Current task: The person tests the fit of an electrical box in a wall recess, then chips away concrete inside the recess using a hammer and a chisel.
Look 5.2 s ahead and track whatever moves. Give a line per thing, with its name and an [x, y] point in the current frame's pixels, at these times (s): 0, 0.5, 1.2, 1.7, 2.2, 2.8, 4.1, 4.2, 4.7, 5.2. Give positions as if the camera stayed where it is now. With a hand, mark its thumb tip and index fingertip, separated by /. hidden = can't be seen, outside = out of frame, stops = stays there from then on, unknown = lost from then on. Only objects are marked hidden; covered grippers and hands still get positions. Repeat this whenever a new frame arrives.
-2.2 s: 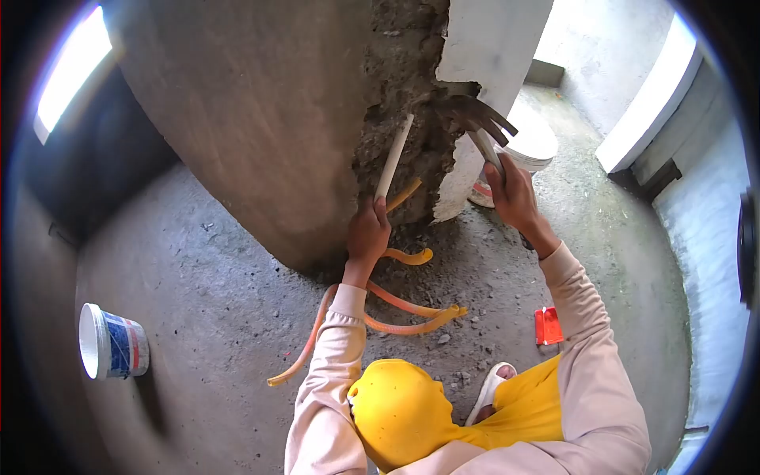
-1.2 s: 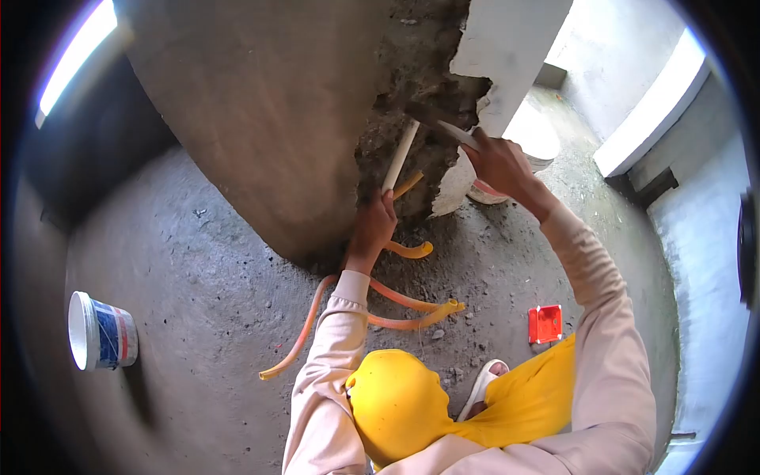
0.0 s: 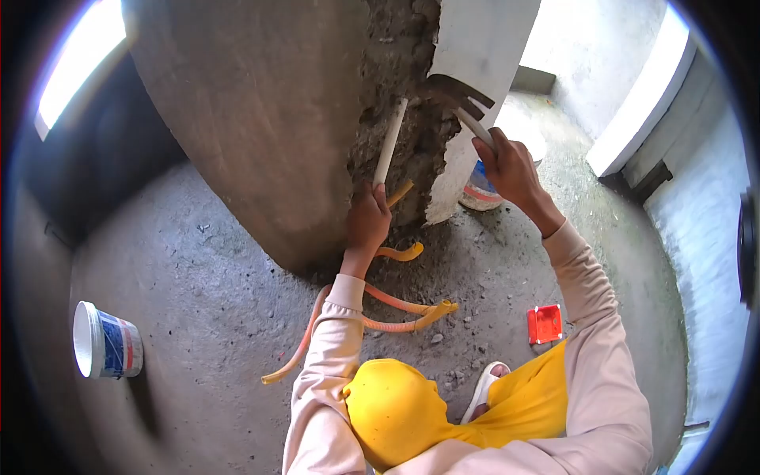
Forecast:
claw hammer: [475, 127] [465, 138] [471, 126] [455, 115] [496, 129] [482, 165] [417, 161] [430, 158] [442, 138] [458, 130]
white pipe chisel: [384, 166] [385, 173] [385, 168] [391, 166] [406, 209] [368, 235] [347, 181] [348, 183] [355, 185] [355, 180]
left hand: [381, 187]/[375, 194] [384, 192]/[375, 195] [386, 187]/[378, 192] [390, 173]/[380, 180] [399, 225]/[389, 221] [362, 259]/[352, 252] [345, 197]/[333, 202] [348, 198]/[336, 203] stops
right hand: [476, 143]/[489, 147] [456, 148]/[467, 134] [450, 132]/[462, 127] [461, 132]/[475, 132] [489, 149]/[496, 159] [482, 182]/[473, 187] [424, 181]/[434, 179] [431, 179]/[439, 174] [438, 155]/[447, 154] [451, 150]/[457, 154]

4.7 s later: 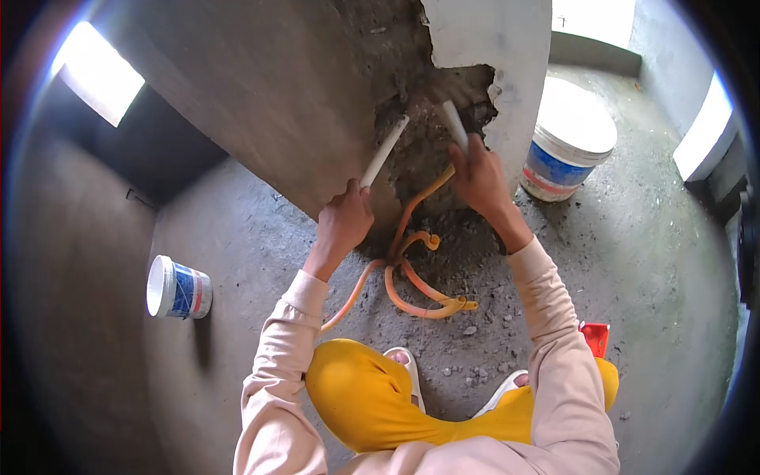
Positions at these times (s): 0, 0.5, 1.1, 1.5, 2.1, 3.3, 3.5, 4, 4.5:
claw hammer: [456, 127] [468, 118] [438, 139] [435, 137] [453, 129] [482, 139] [489, 144] [493, 148] [520, 141]
white pipe chisel: [370, 176] [370, 172] [370, 172] [371, 172] [370, 171] [365, 173] [388, 189] [401, 164] [404, 161]
left hand: [366, 191]/[356, 192] [365, 187]/[356, 189] [365, 186]/[355, 188] [365, 184]/[356, 188] [364, 184]/[355, 187] [358, 189]/[353, 193] [377, 203]/[370, 199] [396, 186]/[388, 181] [401, 180]/[390, 178]
right hand: [450, 146]/[464, 144] [457, 141]/[471, 145] [439, 154]/[453, 156] [441, 148]/[452, 152] [448, 149]/[461, 155] [480, 153]/[486, 166] [487, 157]/[488, 170] [491, 166]/[488, 178] [495, 151]/[491, 162]

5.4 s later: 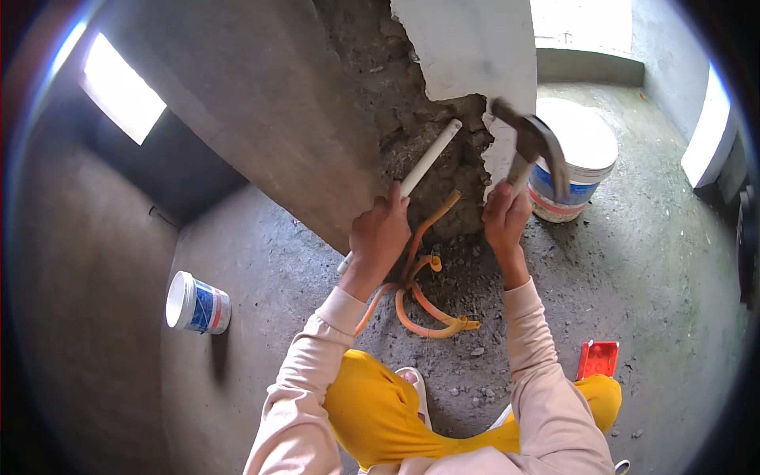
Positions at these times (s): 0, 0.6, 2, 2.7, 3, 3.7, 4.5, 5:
claw hammer: [520, 170] [495, 162] [479, 186] [483, 201] [481, 182] [466, 184] [495, 194] [473, 189]
white pipe chisel: [410, 183] [425, 178] [373, 225] [374, 223] [388, 241] [380, 213] [383, 210] [375, 230]
left hand: [402, 204]/[395, 190] [419, 197]/[410, 185] [368, 244]/[363, 234] [369, 241]/[364, 236] [377, 251]/[373, 242] [374, 234]/[367, 222] [377, 233]/[370, 217] [367, 249]/[365, 228]
right hand: [502, 184]/[496, 193] [496, 173]/[492, 187] [469, 200]/[471, 205] [445, 205]/[449, 205] [464, 194]/[465, 202] [459, 196]/[464, 206] [467, 204]/[467, 208] [468, 197]/[469, 204]

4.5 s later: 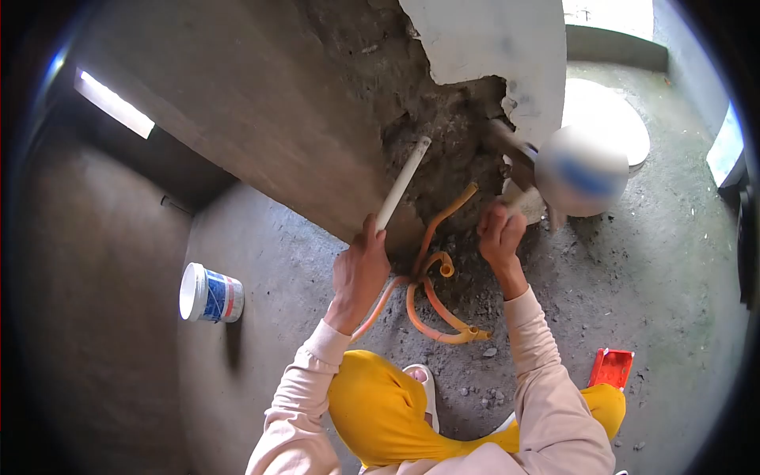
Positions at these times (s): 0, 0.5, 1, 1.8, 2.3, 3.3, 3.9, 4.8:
claw hammer: [515, 194] [490, 186] [487, 235] [475, 232] [460, 214] [475, 227] [461, 214] [467, 219]
white pipe chisel: [386, 211] [380, 231] [384, 223] [410, 207] [412, 206] [410, 208] [372, 215] [394, 220]
left hand: [380, 237]/[372, 219] [370, 252]/[368, 229] [373, 246]/[371, 222] [398, 234]/[391, 209] [400, 233]/[395, 205] [399, 234]/[395, 205] [347, 246]/[360, 214] [381, 248]/[383, 220]
right hand: [483, 205]/[483, 208] [484, 196]/[485, 203] [489, 237]/[470, 224] [464, 232]/[444, 228] [456, 215]/[439, 224] [464, 222]/[442, 232] [459, 218]/[441, 232] [462, 222]/[448, 232]

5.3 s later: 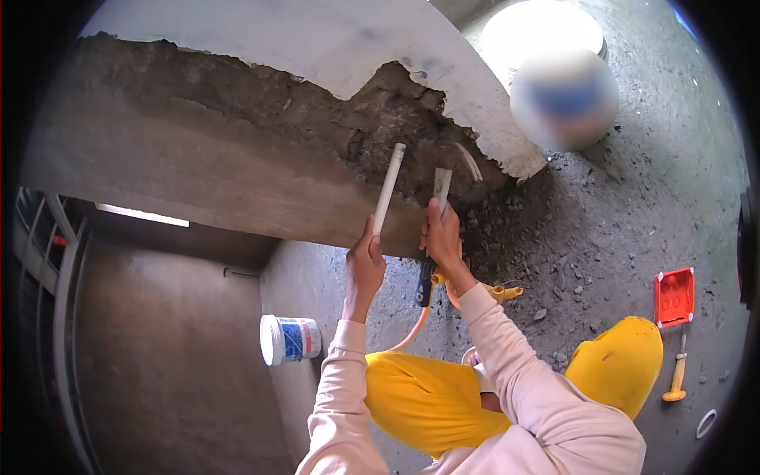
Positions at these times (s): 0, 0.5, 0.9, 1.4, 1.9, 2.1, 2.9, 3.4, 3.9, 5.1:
claw hammer: [441, 191] [450, 191] [440, 178] [353, 152] [391, 117] [394, 133] [410, 121] [369, 98] [358, 108] [400, 149]
white pipe chisel: [380, 216] [396, 236] [376, 219] [379, 206] [382, 208] [386, 203] [399, 199] [389, 206] [385, 206] [383, 212]
left hand: [375, 237]/[370, 217] [388, 261]/[380, 241] [374, 234]/[370, 220] [380, 226]/[382, 215] [382, 225]/[388, 215] [387, 221]/[394, 213] [403, 220]/[416, 219] [390, 218]/[405, 214] [388, 214]/[397, 218] [385, 225]/[393, 219]
right hand: [435, 197]/[430, 215] [440, 199]/[434, 213] [437, 194]/[431, 203] [351, 188]/[372, 171] [378, 168]/[399, 162] [407, 153]/[427, 150] [422, 152]/[435, 144] [384, 139]/[400, 138] [368, 148]/[384, 153] [403, 175]/[426, 172]

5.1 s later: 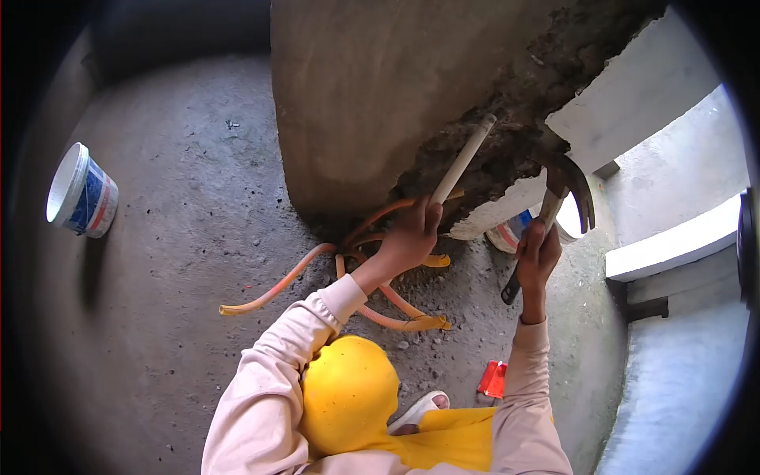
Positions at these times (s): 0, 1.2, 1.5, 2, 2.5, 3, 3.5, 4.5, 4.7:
claw hammer: [550, 207] [530, 222] [513, 194] [475, 189] [475, 192] [512, 211] [516, 221] [547, 253] [541, 239]
white pipe chisel: [442, 194] [410, 209] [411, 210] [412, 211] [427, 204] [421, 204] [434, 217] [446, 176] [439, 174]
left hand: [439, 208]/[436, 205] [404, 223]/[402, 228] [406, 220]/[403, 235] [412, 223]/[408, 231] [425, 208]/[425, 225] [415, 223]/[407, 225] [425, 241]/[413, 236] [436, 180]/[429, 195] [431, 180]/[424, 188]
right hand: [541, 223]/[530, 226] [495, 208]/[504, 194] [491, 201]/[495, 203] [482, 205]/[494, 197] [479, 210]/[483, 215] [506, 227]/[493, 234] [510, 235]/[499, 242] [538, 260]/[529, 248] [533, 254]/[528, 246]

